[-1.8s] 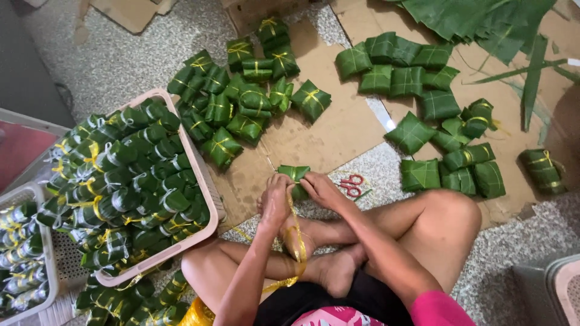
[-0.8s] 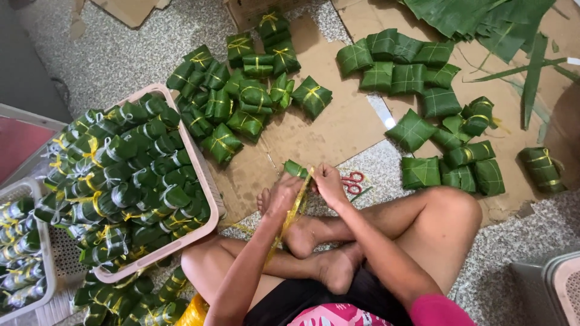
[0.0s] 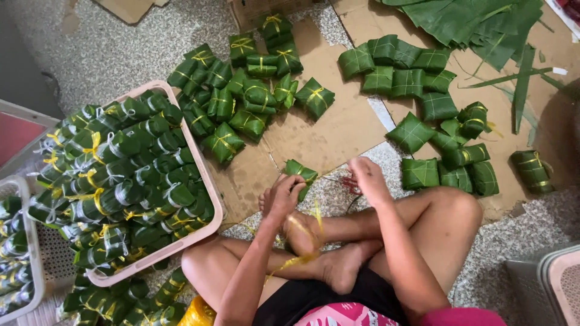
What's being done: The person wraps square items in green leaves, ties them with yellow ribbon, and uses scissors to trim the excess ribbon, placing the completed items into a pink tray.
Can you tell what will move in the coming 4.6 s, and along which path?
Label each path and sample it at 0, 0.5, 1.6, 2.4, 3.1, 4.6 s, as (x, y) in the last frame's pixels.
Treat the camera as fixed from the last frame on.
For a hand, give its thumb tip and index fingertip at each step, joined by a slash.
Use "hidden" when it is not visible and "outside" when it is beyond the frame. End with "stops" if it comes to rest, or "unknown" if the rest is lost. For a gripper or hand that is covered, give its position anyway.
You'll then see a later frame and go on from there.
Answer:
red-handled scissors: (348, 183) (348, 183) (348, 183) (348, 183) (348, 183) (341, 200)
yellow ribbon strand: (317, 222) (320, 226) (323, 229) (320, 231) (325, 233) (306, 230)
left hand: (305, 186)/(303, 183) (305, 185)/(303, 183) (304, 186)/(307, 182) (302, 187)/(301, 185) (299, 190)/(295, 193) (310, 188)/(310, 184)
right hand: (348, 164)/(343, 167) (309, 183)/(307, 182) (308, 193)/(314, 193) (309, 189)/(306, 190) (306, 191)/(306, 191) (340, 212)/(349, 199)

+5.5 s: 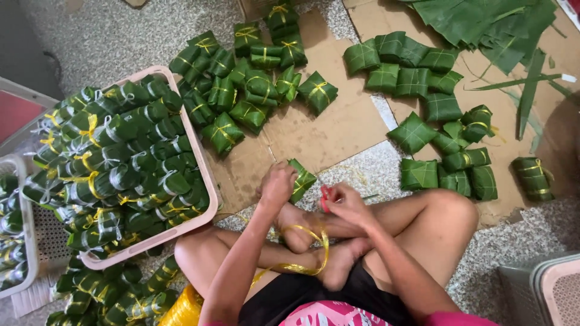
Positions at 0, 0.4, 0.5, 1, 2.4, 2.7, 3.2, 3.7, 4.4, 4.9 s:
green leaf parcel with yellow ribbon: (300, 179) (299, 178) (297, 178) (300, 179) (297, 182) (297, 179) (302, 180) (296, 170) stops
red-handled scissors: (324, 197) (313, 197) (312, 196) (309, 191) (304, 207) (304, 208) (327, 189) (350, 171) (313, 189) (309, 188)
left hand: (297, 175)/(296, 173) (294, 175)/(288, 170) (293, 175)/(286, 170) (292, 179)/(288, 178) (289, 185)/(285, 186) (289, 183)/(284, 184) (301, 188)/(284, 174) (308, 188)/(288, 163) (293, 166)/(292, 161) (291, 164)/(286, 163)
right hand: (325, 204)/(332, 200) (311, 199)/(315, 213) (310, 196)/(313, 212) (303, 189)/(310, 200) (300, 210)/(306, 221) (301, 214)/(308, 222) (323, 189)/(317, 193) (349, 173)/(336, 176) (309, 191)/(309, 201) (303, 189)/(306, 201)

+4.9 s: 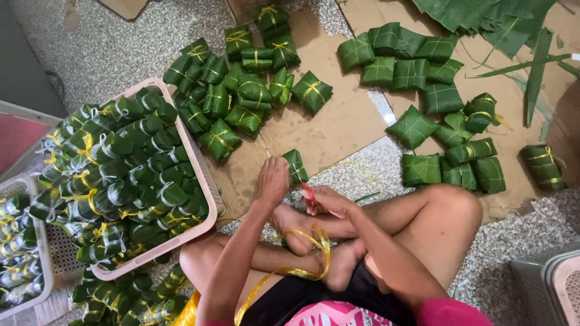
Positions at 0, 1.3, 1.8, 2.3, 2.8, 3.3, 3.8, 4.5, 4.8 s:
green leaf parcel with yellow ribbon: (294, 168) (296, 165) (296, 166) (299, 176) stops
red-handled scissors: (306, 190) (297, 198) (295, 200) (304, 194) (338, 171) (331, 173) stops
left hand: (289, 166)/(284, 166) (281, 177)/(282, 174) (280, 176)/(278, 176) (286, 186)/(281, 182) (283, 193)/(294, 165) (298, 201)/(290, 173) (301, 201)/(291, 177) stops
right hand: (301, 191)/(305, 202) (299, 202)/(307, 210) (297, 199)/(303, 210) (309, 198)/(313, 201) (349, 182)/(360, 174) (298, 200)/(305, 172) (301, 196)/(308, 177) (302, 194)/(308, 177) (305, 193)/(307, 177)

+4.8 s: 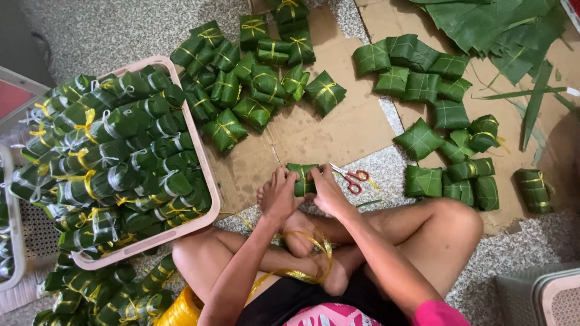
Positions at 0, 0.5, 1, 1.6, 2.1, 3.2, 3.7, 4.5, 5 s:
green leaf parcel with yellow ribbon: (303, 179) (303, 178) (274, 137) (203, 78) stops
yellow ribbon strand: (327, 252) (327, 252) (327, 252) (327, 252) (327, 252) (327, 252) (327, 252) (315, 264) (300, 239)
square green leaf parcel: (418, 139) (418, 139) (418, 139) (411, 135) (338, 180) (287, 166) (287, 166) hidden hidden
square green leaf parcel: (423, 181) (423, 181) (423, 181) (423, 181) (423, 181) (360, 180) (322, 217) (288, 173) (279, 173)
left hand: (301, 201)/(295, 181) (301, 200)/(295, 179) (290, 155)/(274, 142) (319, 203)/(309, 186) (344, 205)/(326, 160) (332, 213)/(318, 178) (326, 239)/(312, 209) (269, 178)/(294, 153) (280, 246)/(285, 230)
right hand: (307, 195)/(311, 179) (311, 195)/(311, 176) (337, 195)/(343, 182) (395, 149)/(416, 116) (351, 170)/(343, 165) (351, 179)/(357, 170) (326, 213)/(325, 198) (317, 217)/(318, 215) (324, 236)/(327, 238)

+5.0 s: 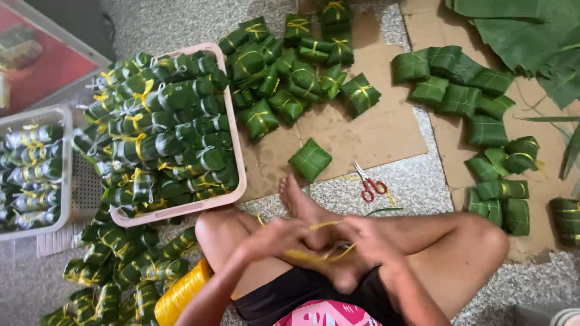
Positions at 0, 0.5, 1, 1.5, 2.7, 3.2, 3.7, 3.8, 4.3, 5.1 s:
yellow ribbon strand: (319, 227) (286, 225) (332, 201) (336, 201) (323, 208) (310, 202) (288, 205) (290, 203) (305, 223) (330, 291)
left hand: (296, 234)/(303, 220) (263, 215)/(266, 210) (289, 185)/(299, 174) (291, 220)/(293, 213) (328, 218)/(331, 206) (291, 198)/(291, 187) (216, 181)/(214, 174) (199, 183)/(196, 175) (172, 204)/(173, 195) (296, 263)/(298, 256)
right hand: (341, 231)/(342, 233) (404, 228)/(417, 206) (344, 210)/(338, 214) (341, 217)/(339, 212) (338, 226)/(334, 224) (345, 229)/(342, 226) (365, 229)/(357, 226) (370, 228)/(363, 225) (360, 236)/(358, 237) (338, 201)/(335, 200)

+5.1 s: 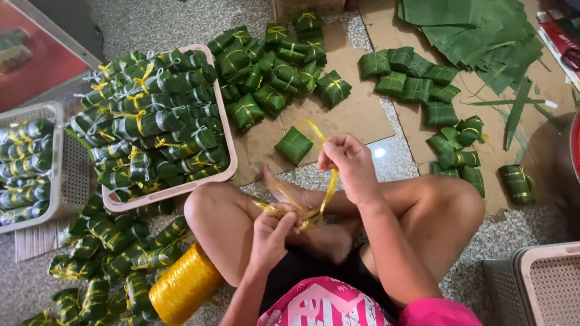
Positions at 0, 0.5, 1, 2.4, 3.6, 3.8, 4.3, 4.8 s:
yellow ribbon strand: (330, 190) (351, 171) (298, 148) (332, 119) (342, 137) (329, 135) (326, 139) (333, 140)
yellow ribbon spool: (185, 285) (185, 285) (185, 285) (199, 232) hidden hidden hidden (212, 221)
left hand: (292, 217)/(294, 211) (340, 224)/(329, 194) (290, 173)/(296, 169) (200, 236)/(175, 226) (348, 152)/(345, 148) (339, 156)/(336, 154) (326, 169)/(325, 162) (329, 162)/(326, 159)
right hand: (328, 148)/(326, 149) (371, 128)/(372, 127) (334, 120)/(331, 117) (267, 153)/(261, 167) (351, 154)/(349, 155) (348, 157)/(347, 155) (332, 154)/(330, 148) (338, 156)/(337, 154)

